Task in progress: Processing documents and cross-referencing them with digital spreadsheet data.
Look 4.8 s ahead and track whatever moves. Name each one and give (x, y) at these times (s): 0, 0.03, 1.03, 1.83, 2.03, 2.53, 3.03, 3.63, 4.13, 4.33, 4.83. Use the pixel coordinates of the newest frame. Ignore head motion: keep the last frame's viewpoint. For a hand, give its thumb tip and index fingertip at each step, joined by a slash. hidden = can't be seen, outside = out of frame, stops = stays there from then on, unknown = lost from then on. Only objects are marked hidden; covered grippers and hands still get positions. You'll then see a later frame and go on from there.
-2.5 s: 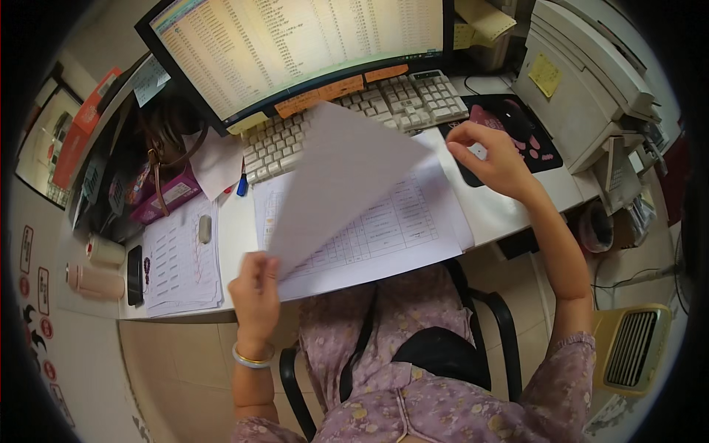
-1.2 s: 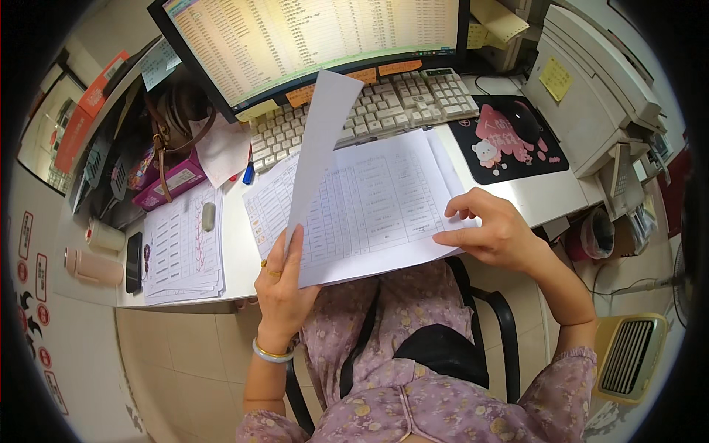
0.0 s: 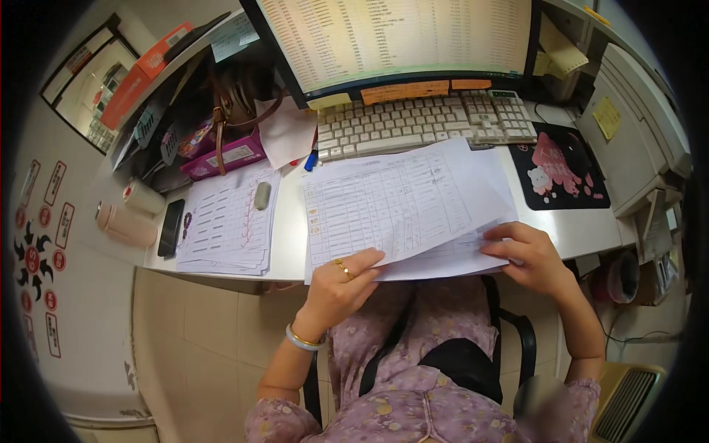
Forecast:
printed form sheets: (388, 208) (388, 208) (321, 141) (360, 181) (304, 153) (329, 166) (335, 175) (261, 171) (260, 174) (249, 179) (250, 179)
sheet with full-page table: (443, 255) (443, 254) (491, 167) (426, 213) hidden hidden hidden hidden hidden hidden hidden
black computer mouse: (572, 150) (572, 150) (572, 150) (572, 150) (572, 150) (566, 150) (571, 149) (570, 149) (570, 150) (569, 146) (549, 114)
left hand: (368, 280)/(371, 271) (369, 280)/(370, 272) (286, 237)/(291, 218) (346, 268)/(346, 242) (309, 243)/(305, 231) (311, 251)/(301, 232) (316, 251)/(314, 245) (285, 250)/(276, 240) (281, 253)/(276, 241) (276, 255)/(276, 248) (284, 254)/(283, 246)
right hand: (502, 265)/(484, 252) (503, 264)/(484, 252) (593, 206)/(591, 197) (488, 256)/(486, 238) (536, 184)/(542, 153) (554, 158)/(559, 137) (557, 153)/(561, 136) (559, 150)/(564, 134) (560, 151)/(564, 136) (556, 148)/(562, 131) (541, 112)/(538, 98)

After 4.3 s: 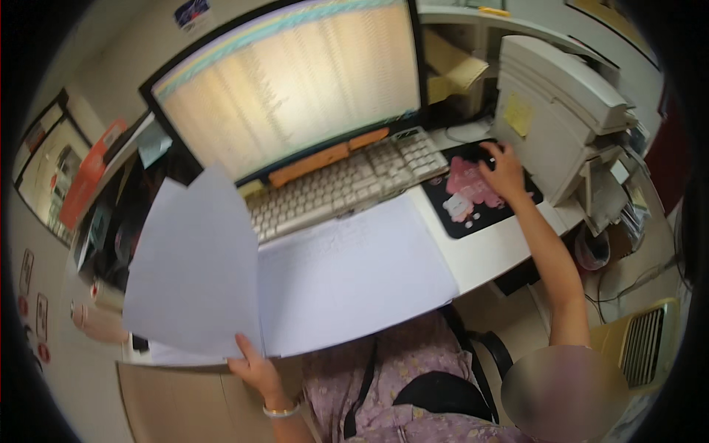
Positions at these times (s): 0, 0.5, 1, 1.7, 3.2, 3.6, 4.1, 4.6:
printed form sheets: (195, 271) (195, 272) (201, 271) (206, 263) (210, 260) (212, 263) (216, 265) (218, 263)
black computer mouse: (492, 156) (461, 134) (478, 146) (500, 162) (500, 162) (467, 145) (489, 157) (495, 159)
left hand: (233, 336)/(233, 329) (238, 335)/(238, 328) (244, 336)/(244, 330) (238, 333)/(243, 332) (243, 332)/(236, 326) (249, 331)/(242, 324) (251, 330)/(245, 326) (255, 332)/(246, 325)
right hand: (479, 163)/(481, 144) (452, 136)/(447, 123) (454, 150)/(444, 136) (446, 162)/(435, 160) (452, 146)/(454, 139) (460, 146)/(460, 138) (480, 170)/(478, 145) (485, 169)/(486, 151)

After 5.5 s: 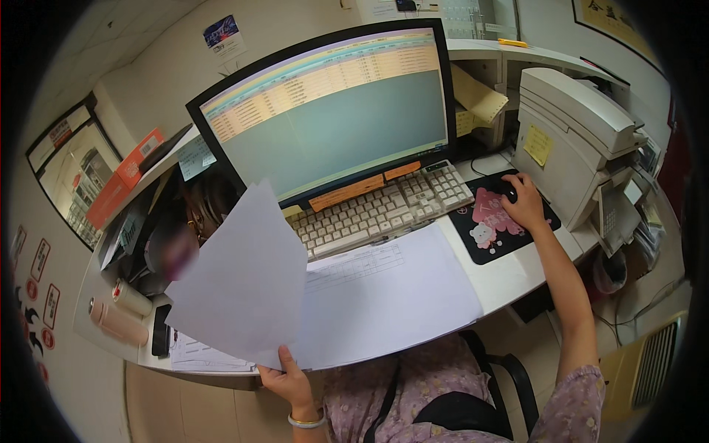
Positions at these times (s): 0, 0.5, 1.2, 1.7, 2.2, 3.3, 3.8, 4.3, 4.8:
printed form sheets: (244, 282) (246, 280) (243, 279) (244, 279) (241, 279) (225, 291) stops
left hand: (277, 348)/(268, 344) (277, 347)/(267, 341) (274, 347)/(264, 340) (275, 348)/(266, 340) (275, 349)/(263, 340) (270, 356)/(254, 348) stops

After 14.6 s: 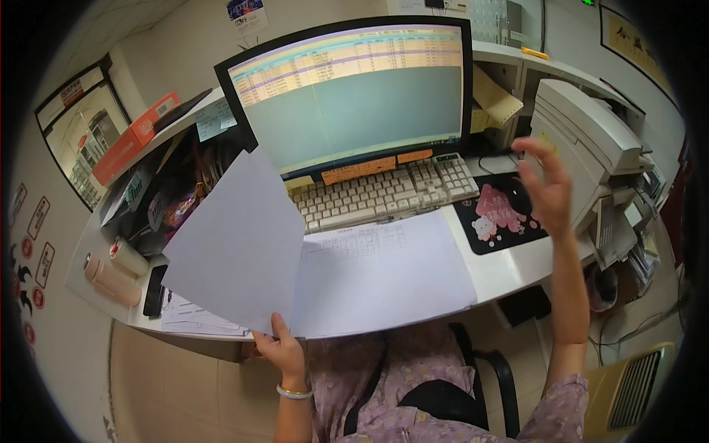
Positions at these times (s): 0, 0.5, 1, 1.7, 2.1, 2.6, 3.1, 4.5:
printed form sheets: (241, 246) (252, 230) (253, 229) (226, 204) (310, 189) (366, 218) (347, 178) (327, 160)
sheet with small table: (383, 275) (383, 275) (383, 275) (383, 275) (377, 278) (385, 237) (371, 197) (360, 191)
left hand: (271, 317)/(254, 307) (276, 303)/(250, 293) (274, 302)/(248, 293) (244, 294)/(233, 271) (282, 295)/(297, 261) (309, 278)/(316, 262) (296, 239)/(304, 227) (281, 234)/(287, 220)
right hand: (520, 175)/(521, 150) (619, 336)/(635, 314) (622, 381)/(639, 377) (440, 314)/(438, 288) (442, 306)/(446, 301) (439, 259)/(448, 241) (435, 309)/(431, 302) unknown

